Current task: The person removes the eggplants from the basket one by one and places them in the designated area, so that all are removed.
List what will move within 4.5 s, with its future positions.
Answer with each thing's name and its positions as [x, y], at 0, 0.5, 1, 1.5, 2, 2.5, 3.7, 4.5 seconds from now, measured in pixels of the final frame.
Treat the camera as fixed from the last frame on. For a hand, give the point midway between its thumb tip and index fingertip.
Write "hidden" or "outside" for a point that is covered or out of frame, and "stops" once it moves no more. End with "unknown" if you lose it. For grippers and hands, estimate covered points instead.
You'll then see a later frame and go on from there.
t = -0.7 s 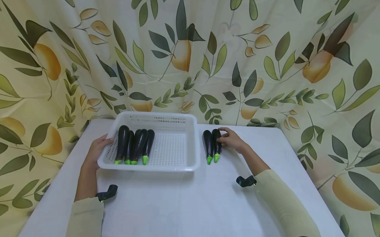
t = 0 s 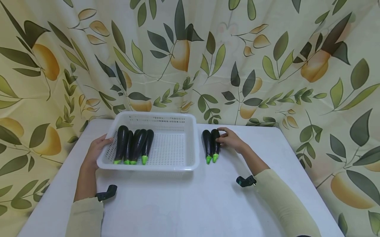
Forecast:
right hand: [224, 134] [226, 133] [225, 127] [218, 123] [206, 119] [196, 116] [176, 107] [164, 116]

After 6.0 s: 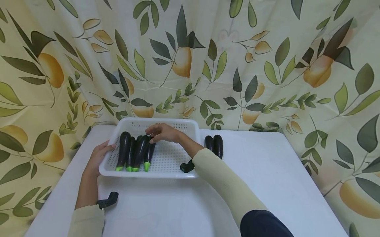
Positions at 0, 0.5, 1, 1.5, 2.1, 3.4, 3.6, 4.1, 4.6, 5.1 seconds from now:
dark purple eggplant with green stem: [141, 152] [141, 152] [142, 151] [143, 152] [145, 149] [159, 141] [160, 140] [166, 143] [175, 140] [183, 139]
right hand: [156, 137] [155, 138] [155, 139] [155, 142] [157, 140] [167, 130] [168, 128] [173, 125] [182, 123] [191, 122]

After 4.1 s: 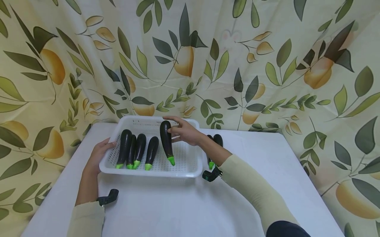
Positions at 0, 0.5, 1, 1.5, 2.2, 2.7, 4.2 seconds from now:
dark purple eggplant with green stem: [166, 142] [175, 139] [184, 138] [192, 136] [201, 136] [209, 136] [227, 146]
right hand: [173, 124] [182, 122] [192, 121] [201, 120] [211, 121] [219, 121] [238, 132]

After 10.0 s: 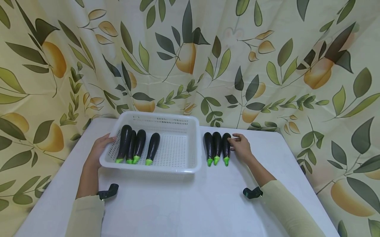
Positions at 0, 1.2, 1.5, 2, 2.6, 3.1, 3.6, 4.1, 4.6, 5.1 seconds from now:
right hand: [238, 137] [238, 131] [234, 126] [219, 123] [204, 121] [192, 118] [184, 119] [182, 117] [177, 117] [171, 122]

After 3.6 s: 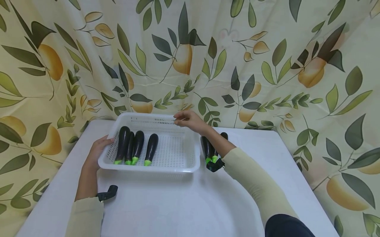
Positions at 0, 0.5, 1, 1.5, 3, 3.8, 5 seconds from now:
right hand: [182, 120] [180, 118] [175, 118] [169, 123] [165, 138] [166, 141] [165, 137]

